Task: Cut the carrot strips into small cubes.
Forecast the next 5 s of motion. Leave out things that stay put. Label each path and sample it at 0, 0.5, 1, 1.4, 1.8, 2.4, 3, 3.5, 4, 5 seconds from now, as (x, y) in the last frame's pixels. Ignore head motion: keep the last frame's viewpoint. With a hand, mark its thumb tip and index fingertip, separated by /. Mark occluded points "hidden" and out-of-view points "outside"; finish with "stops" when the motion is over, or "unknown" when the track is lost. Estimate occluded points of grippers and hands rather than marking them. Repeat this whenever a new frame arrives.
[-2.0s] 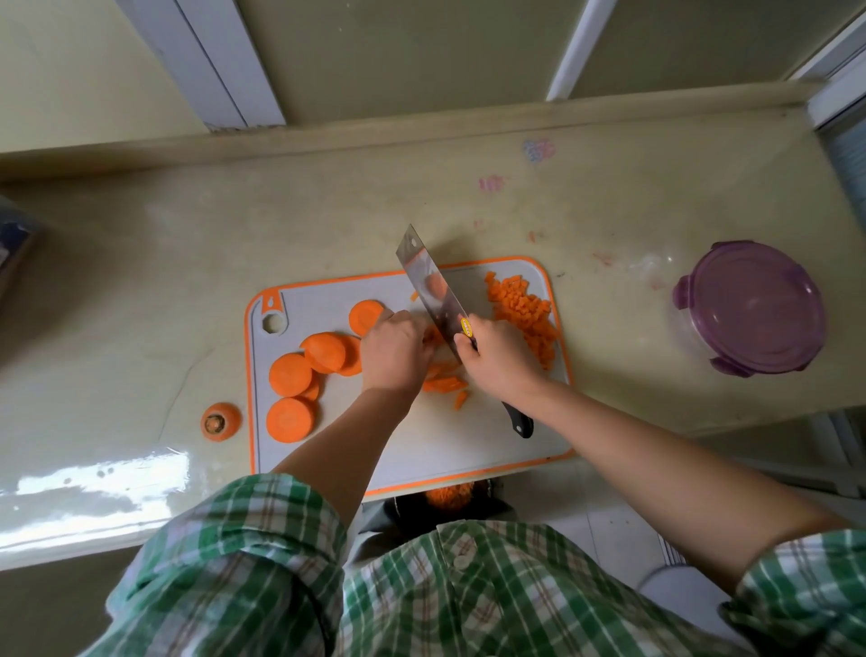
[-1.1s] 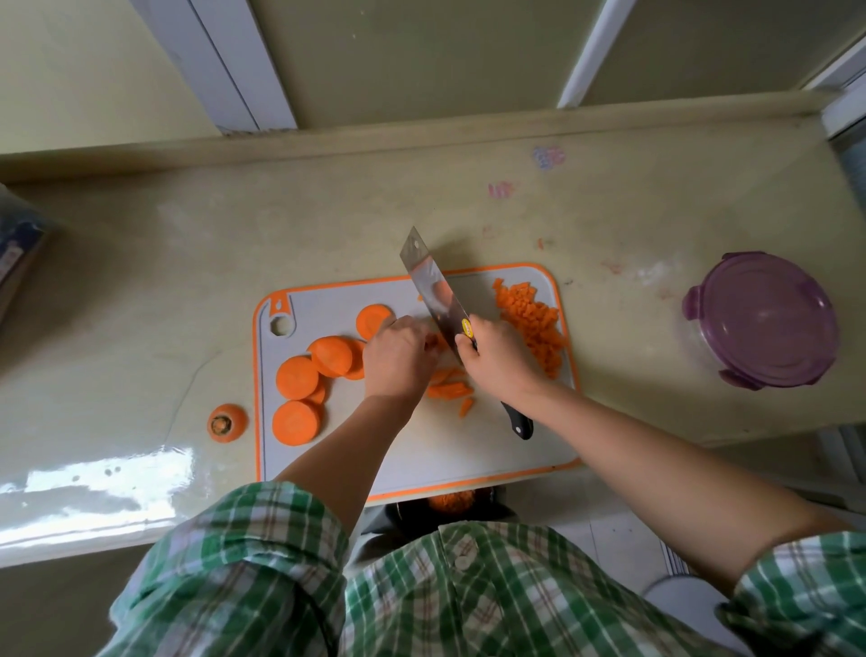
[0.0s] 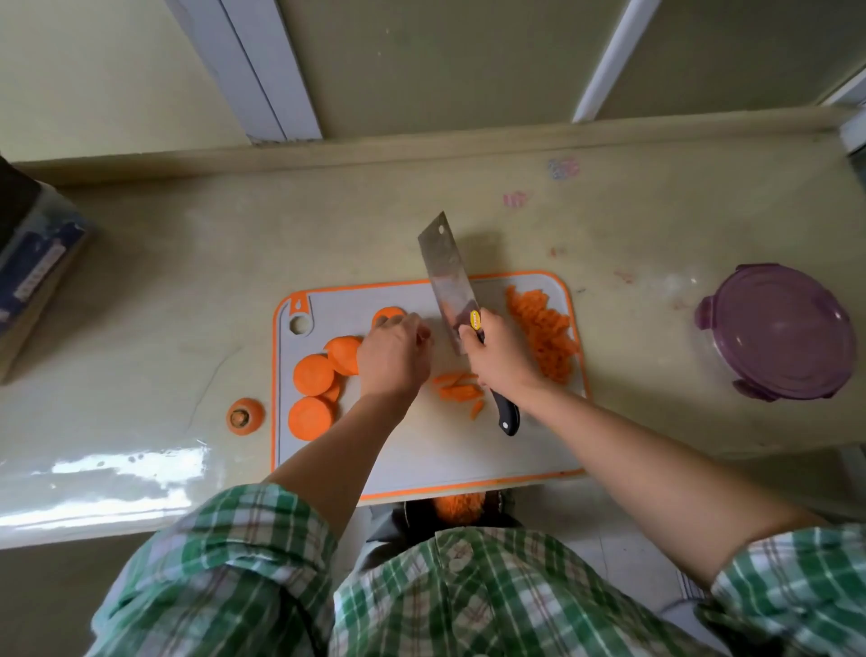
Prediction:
cleaver with black handle: (464, 312) (517, 317) (522, 303) (501, 316) (508, 348) (516, 378) (500, 386) (495, 377) (487, 389) (482, 389)
single thin carrot strip: (453, 292) (453, 292) (501, 247) hidden hidden hidden hidden hidden hidden hidden
left hand: (423, 335)/(417, 341) (429, 326)/(431, 320) (461, 284)/(450, 283) (454, 365)/(446, 360) (482, 413)/(450, 371) (464, 396)/(461, 375) (466, 390)/(455, 388) (466, 402)/(460, 379) (458, 400)/(450, 397) (459, 398)/(457, 394)
right hand: (463, 325)/(471, 335) (513, 328)/(520, 339) (523, 319)/(529, 338) (500, 331)/(510, 345) (505, 362)/(516, 377) (517, 391)/(531, 408) (504, 397)/(514, 413) (499, 388)/(506, 401) (493, 404)/(498, 412) (488, 401)/(494, 411)

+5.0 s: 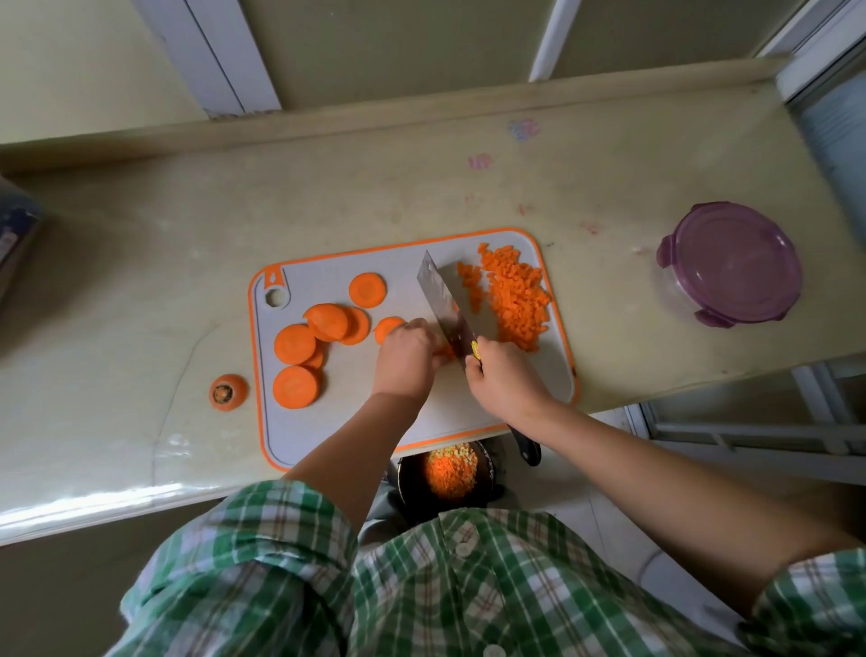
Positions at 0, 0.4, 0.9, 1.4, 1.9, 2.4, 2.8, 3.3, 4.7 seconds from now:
left hand: (442, 355)/(440, 352) (444, 356)/(440, 347) (438, 358)/(438, 352) (440, 361)/(436, 353) (429, 359)/(422, 358) (430, 361)/(425, 361) (427, 359)/(426, 356) (433, 357)/(432, 354) (421, 363)/(430, 360)

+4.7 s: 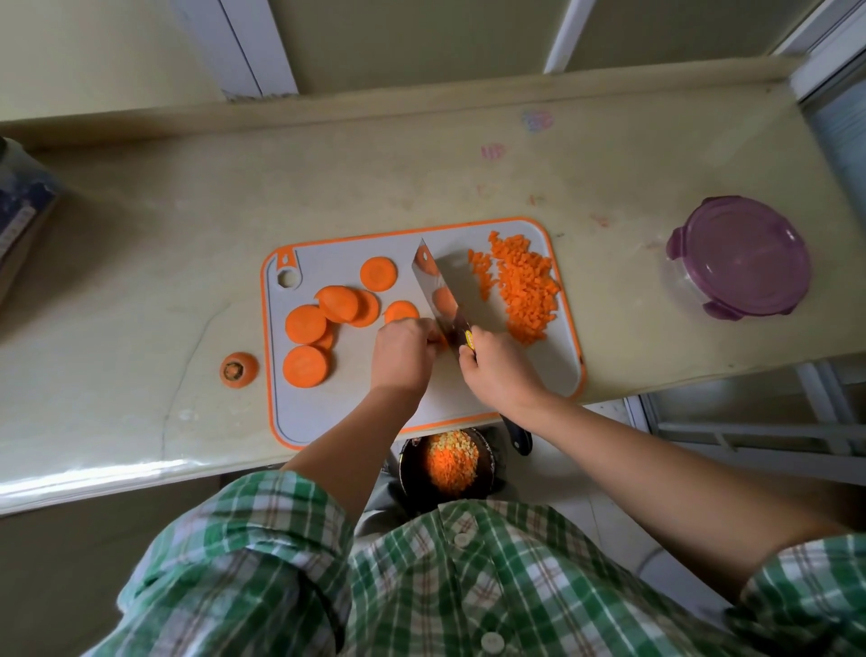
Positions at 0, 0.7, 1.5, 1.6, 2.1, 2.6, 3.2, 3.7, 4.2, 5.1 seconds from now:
cleaver with black handle: (459, 332) (456, 329) (481, 321) (479, 319) (503, 317) (503, 307) (476, 311) (464, 289) (464, 304) (449, 307)
left hand: (429, 348)/(438, 345) (433, 342)/(434, 344) (430, 346)/(438, 348) (423, 342)/(432, 341) (399, 342)/(406, 327) (402, 333)/(408, 325) (404, 325)/(407, 321) (469, 283)/(471, 298) (449, 281)/(468, 290) (431, 284)/(447, 294)
right hand: (466, 343)/(475, 355) (464, 342)/(471, 354) (481, 330)/(486, 342) (481, 330)/(484, 344) (504, 324)/(508, 336) (506, 319)/(515, 330) (480, 322)/(489, 335) (476, 340)/(480, 312) (497, 294)/(482, 261) (488, 307)/(465, 275)

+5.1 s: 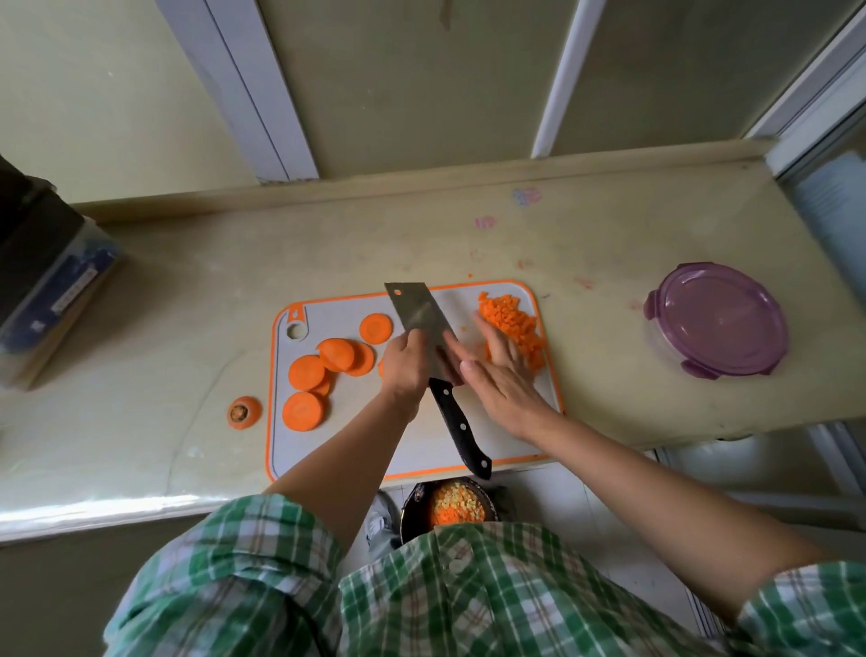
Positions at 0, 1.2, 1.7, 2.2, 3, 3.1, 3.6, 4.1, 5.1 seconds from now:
cleaver with black handle: (433, 359) (466, 366) (464, 356) (445, 354) (472, 373) (473, 377) stops
stacked round carrot slices: (337, 354) (337, 354) (343, 352) (345, 342) (439, 385) (438, 385) (439, 385) (440, 386) (443, 393)
left hand: (418, 338)/(431, 347) (380, 377)/(374, 380) (342, 365)/(329, 338) (356, 354)/(332, 327) (448, 399)/(420, 366) (454, 405)/(424, 366) (447, 399)/(421, 352) (449, 397)/(440, 362) (447, 398)/(436, 375)
right hand: (464, 359)/(448, 330) (472, 384)/(470, 386) (470, 374)/(470, 381) (455, 370)/(455, 378) (475, 397)/(484, 402) (472, 403)/(480, 404) (480, 407)/(488, 406) (486, 403)/(495, 407) (479, 387)/(486, 393)

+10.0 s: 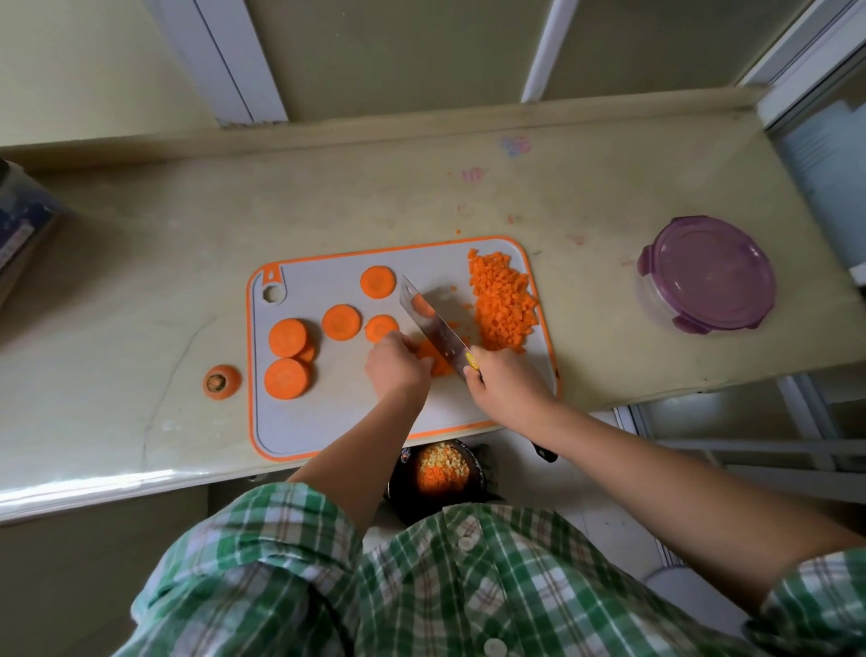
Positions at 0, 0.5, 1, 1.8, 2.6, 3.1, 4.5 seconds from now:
right hand: (468, 362)/(472, 364) (463, 358)/(467, 362) (459, 357)/(466, 362) (467, 367)/(472, 377) (465, 354)/(476, 365) (464, 369)/(471, 379) (456, 370)/(462, 379)

